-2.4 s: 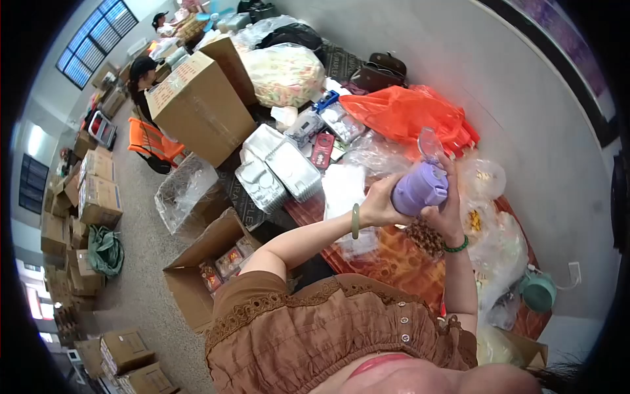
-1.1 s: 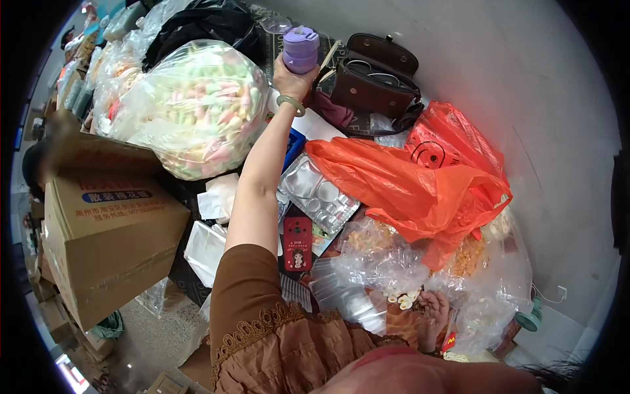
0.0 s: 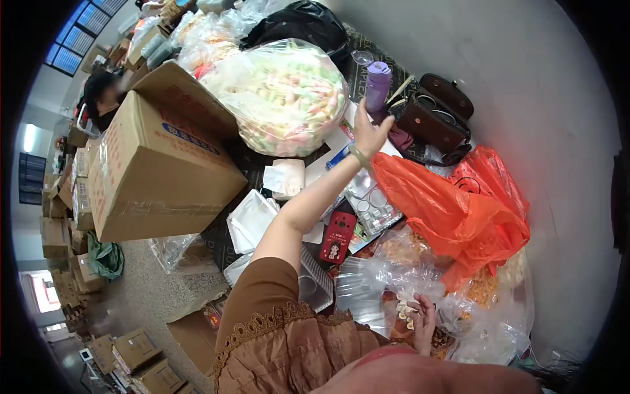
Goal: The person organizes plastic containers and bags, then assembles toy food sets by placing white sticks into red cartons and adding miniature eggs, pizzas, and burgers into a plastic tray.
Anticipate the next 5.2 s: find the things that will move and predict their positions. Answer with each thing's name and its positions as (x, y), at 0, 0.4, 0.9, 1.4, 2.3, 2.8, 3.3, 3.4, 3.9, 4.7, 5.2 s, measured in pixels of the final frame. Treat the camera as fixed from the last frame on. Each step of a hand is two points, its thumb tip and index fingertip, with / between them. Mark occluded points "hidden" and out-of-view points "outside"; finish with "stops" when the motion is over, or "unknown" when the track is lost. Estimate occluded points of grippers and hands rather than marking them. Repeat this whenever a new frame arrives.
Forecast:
orange plastic chair: hidden hidden outside outside outside outside (274, 383) (277, 378) (298, 352) (312, 352) hidden
left hand: (394, 119)/(364, 99) (405, 368)/(405, 352) (345, 390)/(342, 391) outside (282, 385)/(279, 381) (294, 390)/(294, 389) (309, 369)/(310, 368) (313, 366)/(313, 364) (319, 344)/(317, 342) (331, 329)/(329, 326) (344, 330)/(343, 326)
right hand: (417, 316)/(422, 296) outside/(427, 343) outside/(401, 381) outside (335, 371)/(331, 362) (335, 369)/(335, 359) (334, 374)/(339, 362) (335, 375)/(340, 363) (343, 374)/(342, 365) (348, 371)/(345, 367) (352, 378)/(357, 376)

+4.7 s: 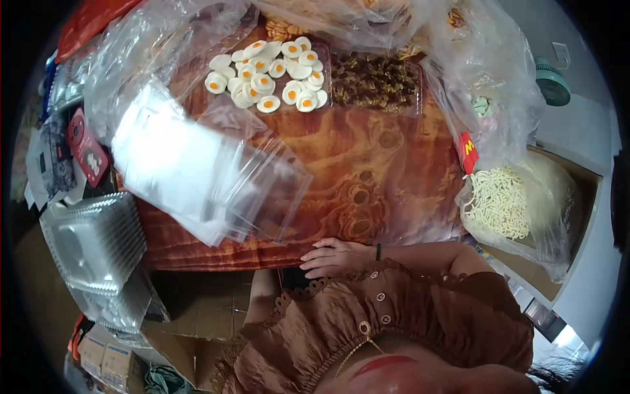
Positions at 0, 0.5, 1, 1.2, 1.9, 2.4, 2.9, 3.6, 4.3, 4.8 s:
stack of flat clear plastic bags: (202, 172) (202, 172) (199, 176) (191, 149) (195, 172) (187, 186) stops
clear molded plastic tray: hidden hidden hidden hidden hidden hidden hidden (110, 337) (113, 335) (116, 362)
left hand: (276, 229)/(273, 228) (279, 216)/(274, 212) (226, 243)/(184, 241) (190, 182)/(151, 184) (205, 203)/(159, 198) (289, 348)/outside (237, 386)/outside (117, 331)/(109, 321) (120, 326)/(109, 325) (119, 333)/(113, 346)
right hand: (324, 272)/(307, 275) (335, 283)/(333, 278) (254, 198)/(262, 156) (216, 193)/(219, 151) (260, 228)/(260, 195) (341, 260)/(351, 227) (297, 293)/(298, 275) (126, 338)/(118, 327) (124, 329)/(118, 321) (120, 375)/(117, 369)

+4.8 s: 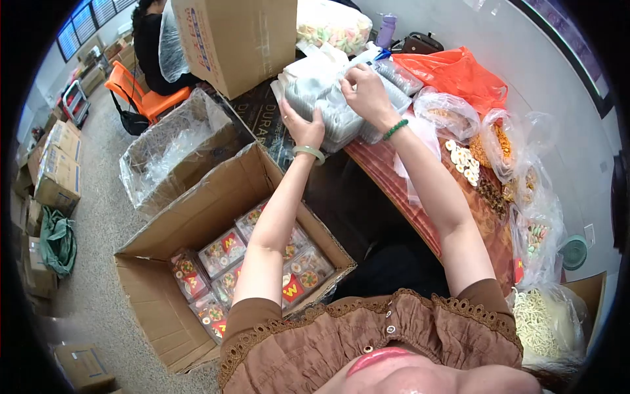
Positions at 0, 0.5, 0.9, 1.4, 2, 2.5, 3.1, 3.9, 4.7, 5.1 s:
clear molded plastic tray: (325, 87) (440, 97) (504, 185) (506, 214) (467, 211) (473, 207) stops
clear molded plastic tray: hidden hidden hidden hidden (432, 176) (478, 181) (495, 228) (500, 245) stops
left hand: (319, 108)/(280, 98) (452, 115)/(438, 86) (513, 189)/(514, 192) (517, 224)/(501, 193) (440, 156)/(437, 154) (494, 191)/(486, 177) (508, 242)/(500, 211) (481, 212)/(479, 212) (485, 213)/(474, 193) (489, 221)/(467, 186)
right hand: (342, 81)/(346, 82) (454, 149)/(454, 141) (511, 212)/(508, 204) (511, 234)/(509, 231) (491, 201)/(492, 201) (491, 210)/(493, 200) (510, 245)/(510, 243) (501, 233)/(513, 229) (474, 234)/(469, 231) (477, 234)/(476, 231)

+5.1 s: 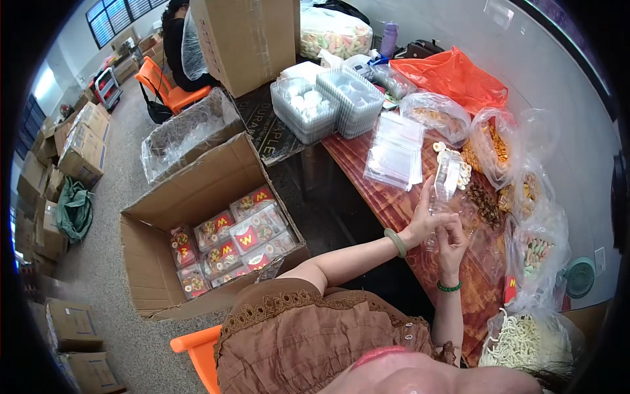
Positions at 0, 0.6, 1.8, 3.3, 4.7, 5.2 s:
clear molded plastic tray: (445, 197) (437, 238) (466, 290) (485, 307) stops
clear molded plastic tray: (439, 199) (398, 183) (447, 248) (503, 272) stops
red toy fries carton: (510, 289) (510, 289) (510, 289) (525, 308) (513, 314) (509, 324)
left hand: (450, 213)/(430, 176) (378, 176)/(375, 161) (431, 267)/(442, 253) (509, 301)/(533, 287) (516, 314)/(517, 311) (510, 326)/(510, 323)
right hand: (438, 229)/(438, 225) (459, 228)/(455, 232) (474, 296)/(490, 289) (519, 323)/(520, 322) (515, 330)/(518, 330) (506, 340)/(508, 350)

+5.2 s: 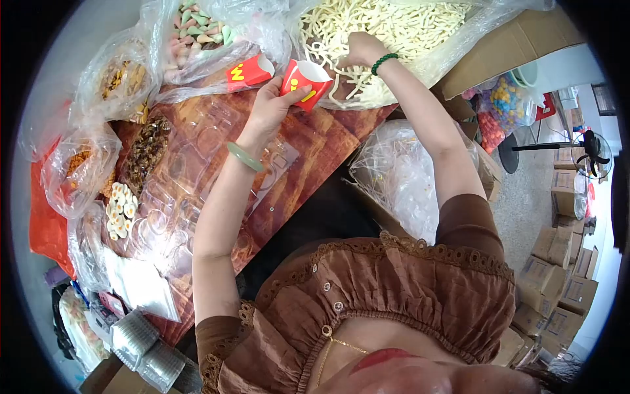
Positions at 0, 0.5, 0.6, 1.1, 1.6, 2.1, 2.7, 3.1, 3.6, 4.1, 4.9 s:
red toy fries carton: (305, 85) (323, 84) (325, 80) (319, 62) (320, 63) (311, 59) (314, 72) (312, 80) (275, 94) (217, 144) (185, 169)
handful of white candy sticks: (345, 59) (344, 47) (342, 37) (319, 46) (321, 44) (306, 45) (314, 57) (311, 64) (273, 80) (208, 126) (171, 157)
left hand: (308, 86)/(304, 79) (328, 81)/(324, 75) (330, 78)/(326, 75) (325, 62)/(320, 56) (324, 61)/(315, 52) (315, 61)/(307, 49) (316, 73)/(310, 60) (316, 80)/(308, 65) (279, 101)/(269, 82) (225, 145)/(213, 128) (195, 166)/(185, 153)
right hand: (339, 64)/(358, 52) (352, 45)/(356, 39) (352, 42)/(355, 35) (332, 55)/(327, 44) (330, 51)/(323, 40) (314, 39)/(314, 35) (315, 56)/(311, 51) (317, 60)/(315, 55) (294, 60)/(284, 53) (229, 138)/(220, 129) (187, 169)/(175, 160)

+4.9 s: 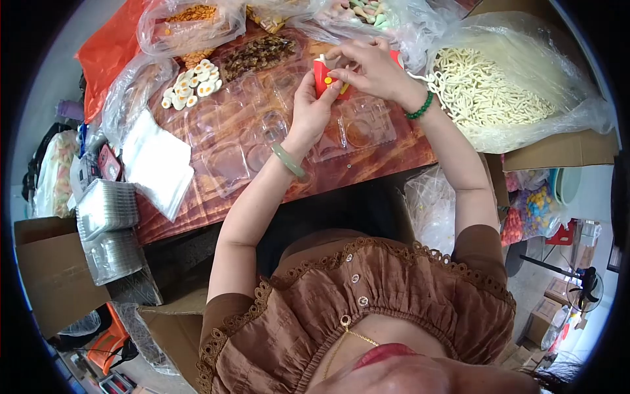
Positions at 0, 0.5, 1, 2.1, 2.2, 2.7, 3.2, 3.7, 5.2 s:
red toy fries carton: (330, 78) (315, 72) (297, 85) (300, 78) stops
red toy fries carton: (395, 59) (395, 59) (395, 59) (385, 58) (382, 58) (393, 64) (406, 62) (436, 61) (438, 99)
handful of white candy sticks: (324, 61) (311, 56) hidden (296, 69) stops
left hand: (337, 83)/(332, 69) (317, 92)/(289, 57) (308, 100)/(285, 55) (356, 148)/(356, 113) (367, 128)/(369, 92) (396, 80)/(403, 44) (404, 81)/(411, 50) (452, 69)/(441, 57) (448, 102)/(443, 96)
right hand: (336, 78)/(329, 65) (313, 65)/(316, 62) (299, 74)/(297, 71) (401, 68)/(404, 60) (402, 70)/(404, 68) (401, 73)/(401, 74) (418, 75)/(419, 75) (467, 82)/(464, 77) (469, 96)/(473, 92)

